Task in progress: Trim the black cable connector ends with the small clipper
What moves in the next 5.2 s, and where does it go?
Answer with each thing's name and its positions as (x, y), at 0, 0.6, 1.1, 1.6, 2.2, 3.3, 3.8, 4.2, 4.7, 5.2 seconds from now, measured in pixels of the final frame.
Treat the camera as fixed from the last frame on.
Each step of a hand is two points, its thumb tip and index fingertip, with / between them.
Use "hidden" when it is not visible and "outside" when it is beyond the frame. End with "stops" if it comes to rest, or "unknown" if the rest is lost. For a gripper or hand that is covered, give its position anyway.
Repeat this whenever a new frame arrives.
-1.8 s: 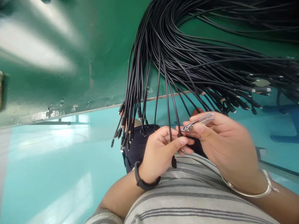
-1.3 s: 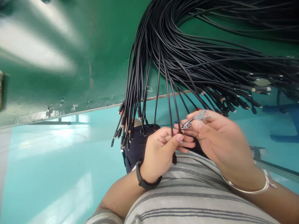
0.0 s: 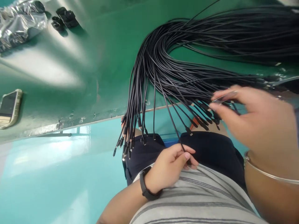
small silver nail clipper: (223, 98) (191, 127) (190, 131) (190, 130) (192, 129) (224, 109) (193, 111) (173, 113) (152, 115) (149, 119)
pair of black cables: (174, 124) (149, 119) (159, 116) (162, 117) (152, 118) hidden hidden hidden hidden hidden
left hand: (192, 150)/(196, 151) (171, 135)/(174, 130) (178, 142)/(183, 149) (183, 143)/(185, 146) (174, 139)/(179, 134) (167, 140)/(160, 131) unknown
right hand: (211, 108)/(210, 106) (187, 130)/(183, 127) (183, 134)/(184, 130) (185, 132)/(184, 129) (191, 133)/(187, 128) (222, 107)/(218, 105) (267, 96)/(238, 89) unknown

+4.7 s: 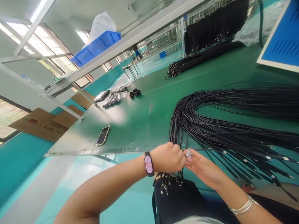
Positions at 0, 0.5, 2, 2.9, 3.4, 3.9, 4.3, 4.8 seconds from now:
small silver nail clipper: (188, 154) (186, 156) (206, 167) (222, 179) (225, 182) (226, 185) (228, 178) (226, 182)
small bunch of black cables: (177, 149) (177, 154) (188, 161) (192, 163) stops
left hand: (181, 158)/(177, 161) (169, 151)/(156, 162) (208, 187)/(212, 195) (218, 188)/(220, 192) (207, 186)/(222, 198) (208, 187)/(221, 198) (209, 188)/(224, 194) (232, 197)/(233, 201)
right hand: (186, 156)/(183, 155) (185, 156)/(182, 156) (202, 169)/(198, 165) (219, 179)/(220, 177) (222, 186)/(223, 179) (221, 189)/(224, 183) (228, 179)/(228, 177) (224, 185)/(223, 181)

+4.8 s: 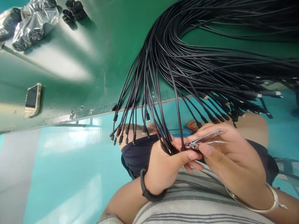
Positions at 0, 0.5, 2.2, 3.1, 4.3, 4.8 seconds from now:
small silver nail clipper: (203, 139) (203, 141) hidden (190, 119) (186, 124) (243, 89)
small bunch of black cables: (164, 122) (164, 123) (159, 114) (160, 116) (160, 117) (164, 117)
left hand: (203, 151)/(200, 151) (202, 150)/(199, 154) (177, 131)/(177, 133) (179, 132)/(181, 135) (185, 134)/(180, 132) (181, 149)/(182, 129)

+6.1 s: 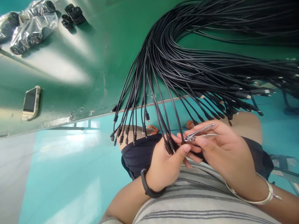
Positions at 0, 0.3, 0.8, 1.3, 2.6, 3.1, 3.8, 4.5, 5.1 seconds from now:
left hand: (192, 143)/(180, 145) (191, 143)/(182, 145) (195, 145)/(180, 144) (187, 140)/(191, 145) (189, 141)/(181, 143) (192, 143)/(183, 135) (193, 144)/(180, 130) (204, 157)/(171, 134) (202, 156)/(171, 135)
right hand: (194, 134)/(195, 131) (193, 134)/(194, 132) (197, 131)/(199, 126) (193, 132)/(193, 130) unknown

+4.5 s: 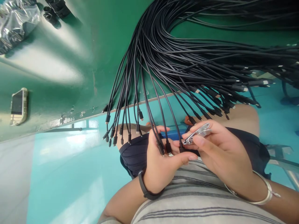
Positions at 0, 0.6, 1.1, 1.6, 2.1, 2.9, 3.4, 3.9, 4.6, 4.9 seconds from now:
small silver nail clipper: (197, 134) (196, 134) (196, 134) (201, 129) (195, 129) (188, 129) (190, 127) (196, 123) (189, 133) (190, 134)
left hand: (199, 155)/(166, 132) (197, 154)/(166, 133) (199, 154)/(166, 134) (186, 144)/(178, 142) (183, 143)/(181, 145) (183, 141)/(177, 145) (186, 142)/(171, 143) (178, 145)/(191, 139) (190, 144)/(186, 145) (190, 144)/(186, 145)

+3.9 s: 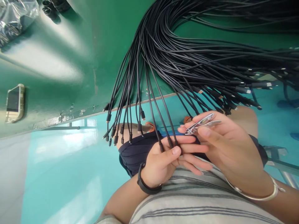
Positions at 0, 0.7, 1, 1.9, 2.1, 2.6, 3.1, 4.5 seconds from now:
small silver nail clipper: (200, 124) (193, 134) (194, 134) (197, 142) (196, 139) (193, 126) hidden (188, 121)
left hand: (182, 146)/(194, 140) (193, 145)/(188, 146) (193, 144)/(189, 145) (189, 147)/(198, 155) (189, 147)/(197, 153) (188, 147)/(184, 137) (180, 136)/(182, 133) (186, 136)/(177, 137)
right hand: (198, 125)/(196, 122) (184, 135)/(186, 133) (185, 135)/(185, 133) (188, 144)/(190, 142) (189, 140)/(190, 137) (186, 135)/(184, 132) unknown

